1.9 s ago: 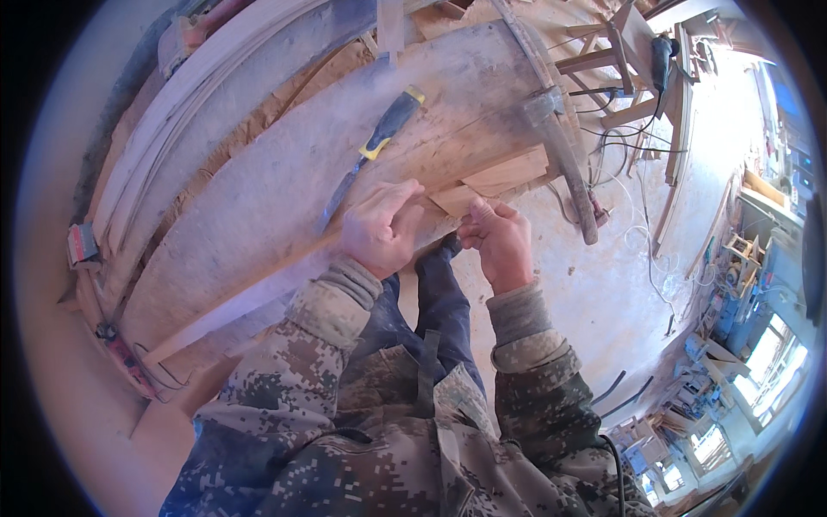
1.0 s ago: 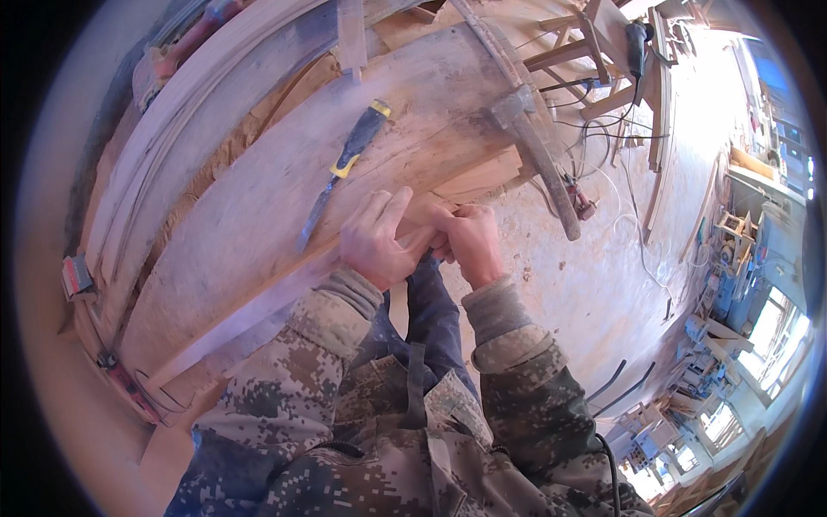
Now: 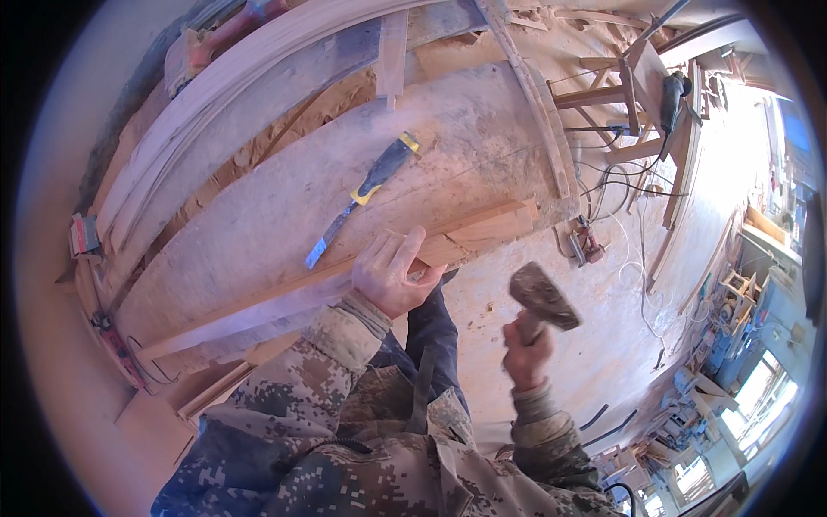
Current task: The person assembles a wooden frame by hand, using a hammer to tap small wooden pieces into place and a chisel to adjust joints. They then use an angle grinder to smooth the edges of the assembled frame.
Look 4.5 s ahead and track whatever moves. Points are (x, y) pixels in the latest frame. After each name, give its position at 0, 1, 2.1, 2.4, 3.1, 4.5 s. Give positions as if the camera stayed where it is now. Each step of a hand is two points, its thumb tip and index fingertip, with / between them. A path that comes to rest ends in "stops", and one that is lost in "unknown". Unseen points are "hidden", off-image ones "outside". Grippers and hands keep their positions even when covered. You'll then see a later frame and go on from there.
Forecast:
hatchet-style hammer with wooden handle: (536, 314) (479, 280) (506, 295) (534, 289) (547, 193) (550, 196)
long notched wooden rail: (339, 278) (334, 280) (338, 281) (335, 280) (320, 274) (343, 286)
small angled wooden block: (437, 251) (434, 252) (437, 246) (435, 242) (436, 239) (448, 269)
left hand: (435, 261)/(421, 228) (440, 266)/(418, 223) (431, 260)/(417, 220) (430, 254)/(414, 216) (426, 241)/(408, 212) (435, 276)/(424, 236)
right hand: (507, 323)/(519, 317) (468, 304)/(484, 298) (472, 313)/(487, 310) (502, 297)/(508, 301) (545, 217)/(553, 206) (546, 258)/(565, 246)

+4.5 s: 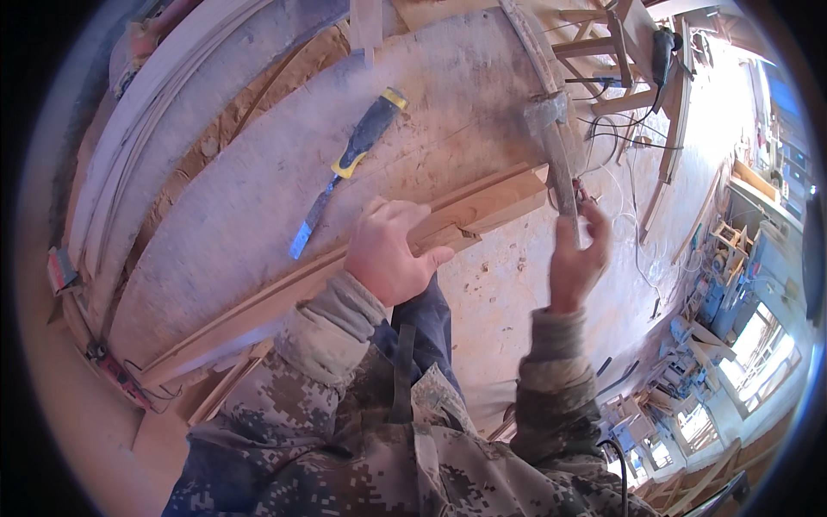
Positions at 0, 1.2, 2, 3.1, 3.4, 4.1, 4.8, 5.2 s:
hatchet-style hammer with wooden handle: (557, 153) (503, 280) (521, 122) (535, 139) (535, 139) (535, 139) (535, 139) (548, 137)
chisel with black and yellow handle: (344, 169) (344, 169) (344, 169) (344, 169) (344, 169) (344, 169) (344, 169) (382, 116)
long notched wooden rail: (333, 274) (315, 256) (343, 274) (352, 271) (347, 277) (343, 272) (359, 268) (359, 268)
small angled wooden block: (450, 240) (450, 229) (447, 264) (446, 260) (448, 259) (467, 269) (460, 157) (452, 89)
left hand: (437, 250)/(419, 206) (429, 231)/(420, 237) (449, 267)/(424, 219) (441, 264)/(424, 216) (434, 269)/(423, 217) (395, 275)/(383, 226) (363, 192)/(343, 155) (378, 149)/(378, 93)
right hand: (554, 219)/(573, 206) (473, 288)/(484, 276) (555, 146)/(560, 153) (462, 261)/(458, 246) (460, 253)/(453, 237) (478, 267)/(466, 258) (518, 117)/(544, 108) (552, 177)/(556, 163)

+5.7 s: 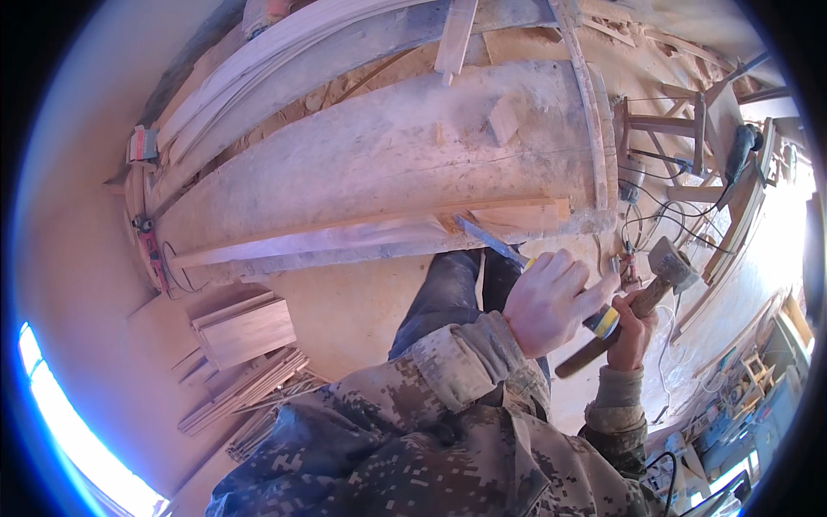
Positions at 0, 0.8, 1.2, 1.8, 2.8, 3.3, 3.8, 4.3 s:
hatchet-style hammer with wooden handle: (650, 293) (694, 315) (712, 287) (655, 264) (685, 272) (690, 287) (638, 246) (680, 246)
chisel with black and yellow handle: (530, 265) (546, 225) (543, 223) (526, 221) (516, 238) (505, 222) (499, 219) (493, 218)
left hand: (584, 306)/(613, 273) (617, 241)/(608, 214) (604, 232)/(599, 215) (591, 229)/(585, 213) (597, 258)/(587, 233) (582, 227)/(573, 213) (575, 222)/(566, 203) (567, 221)/(560, 202)
right hand: (619, 300)/(624, 304) (655, 299)/(664, 303) (664, 278)/(675, 279) (631, 279)/(641, 276) (667, 273)/(675, 270) (646, 280)/(657, 276) (623, 267)/(633, 265) (647, 259)/(657, 260)

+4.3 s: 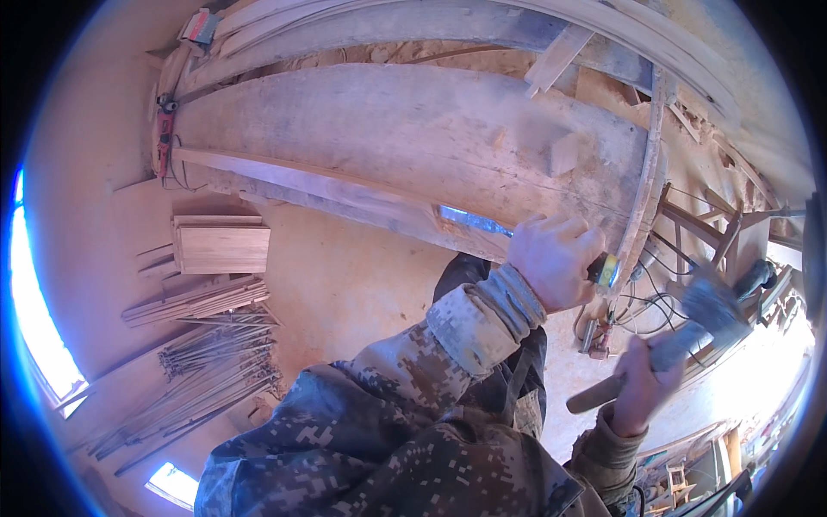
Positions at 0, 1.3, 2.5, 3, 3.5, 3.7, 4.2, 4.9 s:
hatchet-style hammer with wooden handle: (682, 340) (626, 342) (616, 310) (608, 339) (608, 365) (603, 390) (477, 438) (371, 381)
chisel with black and yellow handle: (523, 239) (515, 258) (484, 244) (358, 283) (316, 205) (372, 183) (472, 167) (602, 242)
long notched wooden rail: (368, 194) (368, 194) (368, 194) (368, 194) (381, 218) (419, 207) (481, 261) (481, 261)
left hand: (585, 271)/(588, 253) (589, 305)/(586, 283) (556, 253)/(546, 242) (411, 268)/(413, 241) (363, 220)/(361, 211) (422, 219)/(419, 202) (482, 211)/(487, 181) (707, 260)/(679, 256)
right hand: (638, 338)/(646, 342) (595, 360)/(606, 343) (581, 336)/(595, 320) (576, 362)/(588, 337) (576, 382)/(587, 373) (566, 396)/(575, 396) (447, 423)/(452, 430) (368, 363)/(367, 366)

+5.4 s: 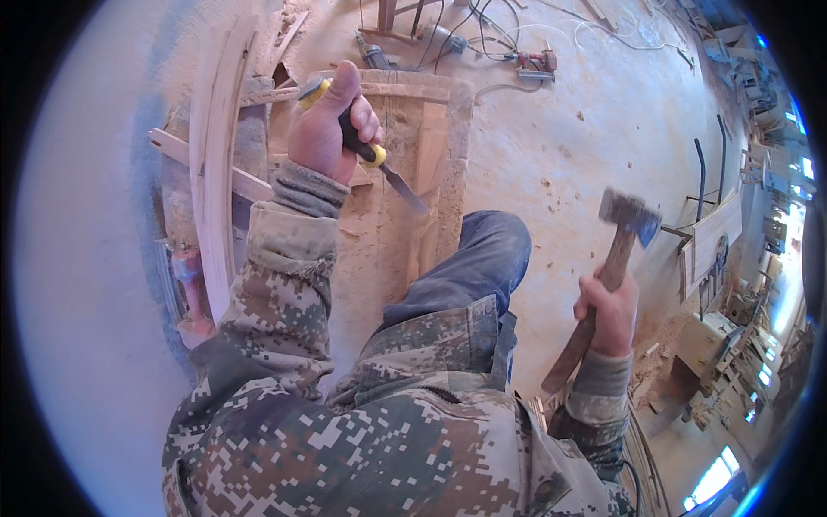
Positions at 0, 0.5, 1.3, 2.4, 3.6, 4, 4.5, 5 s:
hatchet-style hammer with wooden handle: (618, 256) (550, 37) (445, 2) (546, 226) (551, 262) (595, 241) (534, 239) (537, 300)
chisel with black and yellow handle: (370, 153) (405, 133) (407, 133) (359, 172) (351, 184) (418, 178) (368, 196) (328, 212)
left hand: (338, 62)/(356, 94) (436, 62)/(429, 81) (433, 68)/(419, 79) (406, 149)/(385, 161) (393, 158)/(369, 170) (472, 188)/(444, 195) (498, 214)/(498, 199) (340, 151)/(328, 167)
right hand: (585, 278)/(595, 276) (541, 73)/(545, 27) (462, 5)/outside (523, 263)/(525, 233) (521, 295)/(536, 285) (547, 280)/(565, 260) (561, 276)/(574, 258) (513, 331)/(526, 321)

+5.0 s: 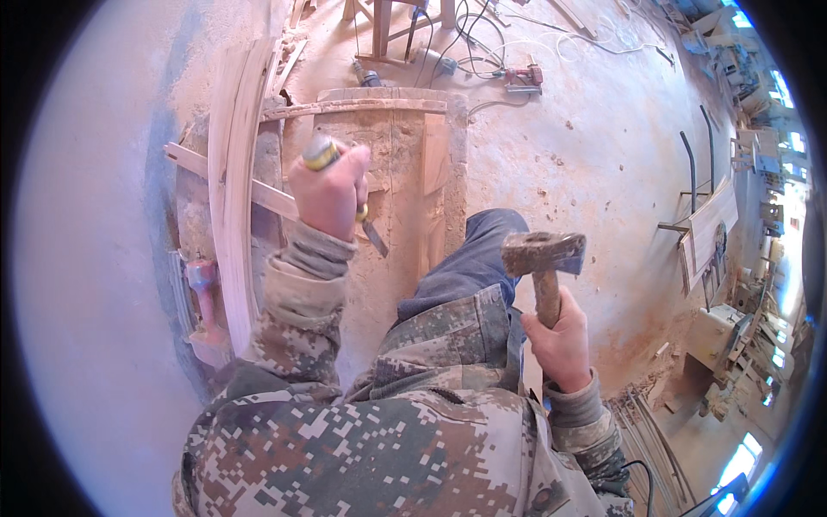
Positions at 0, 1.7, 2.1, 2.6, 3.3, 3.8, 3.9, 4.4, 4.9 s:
hatchet-style hammer with wooden handle: (545, 282) (509, 341) (507, 344) (499, 347) (495, 360) (500, 358) (503, 357) (513, 346) (520, 317)
chisel with black and yellow handle: (354, 204) (485, 298) (476, 291) (472, 296) (468, 290) (489, 299) (483, 299) (457, 303) (350, 288)
small angled wooden block: (362, 182) (362, 182) (362, 182) (362, 182) (362, 182) (362, 182) (362, 182) (362, 182) (386, 204)
left hand: (364, 151)/(355, 165) (486, 310)/(489, 303) (477, 313)/(478, 307) (468, 318)/(472, 311) (465, 316)/(468, 310) (489, 315)/(491, 311) (487, 316)/(489, 312) (459, 283)/(454, 268) (365, 195)/(360, 166)
right hand: (526, 313)/(538, 303) (507, 343)/(515, 343) (500, 341)/(510, 346) (494, 345)/(508, 348) (491, 348)/(507, 349) (490, 356)/(506, 361) (494, 355)/(509, 362) (509, 349)/(516, 356) (509, 336)/(513, 323)

